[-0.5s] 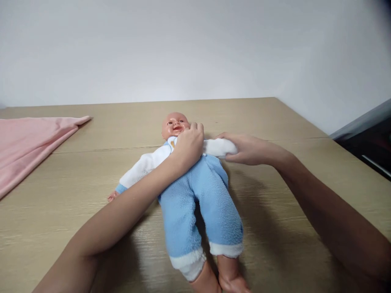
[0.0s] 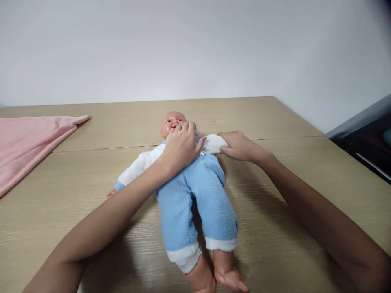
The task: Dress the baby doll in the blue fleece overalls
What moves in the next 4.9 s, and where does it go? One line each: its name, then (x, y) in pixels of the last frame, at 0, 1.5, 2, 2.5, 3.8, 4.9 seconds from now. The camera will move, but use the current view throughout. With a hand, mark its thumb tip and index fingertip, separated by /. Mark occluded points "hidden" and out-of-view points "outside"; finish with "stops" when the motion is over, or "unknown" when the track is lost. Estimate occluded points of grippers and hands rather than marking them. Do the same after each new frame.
baby doll in blue fleece overalls: (191, 175) (187, 178) (182, 179) (185, 180) (186, 174) (212, 162)
left hand: (203, 137)/(195, 133) (155, 171)/(153, 168) (186, 225)/(183, 203) (207, 290)/(173, 237) (228, 276)/(223, 244) (231, 59)/(221, 67)
right hand: (222, 146)/(217, 144) (213, 160)/(215, 157) (197, 231)/(192, 229) (198, 225)/(196, 231) (224, 165)/(223, 149) (242, 144)/(240, 146)

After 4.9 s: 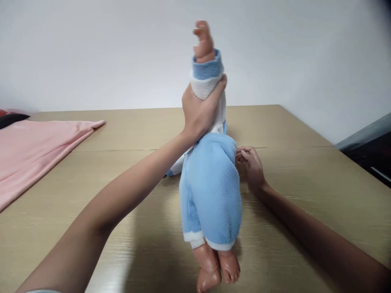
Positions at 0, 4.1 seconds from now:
baby doll in blue fleece overalls: (209, 167) (201, 166)
left hand: (225, 76)/(218, 82) (176, 160)/(177, 148)
right hand: (241, 151)/(239, 153) (223, 132)/(212, 131)

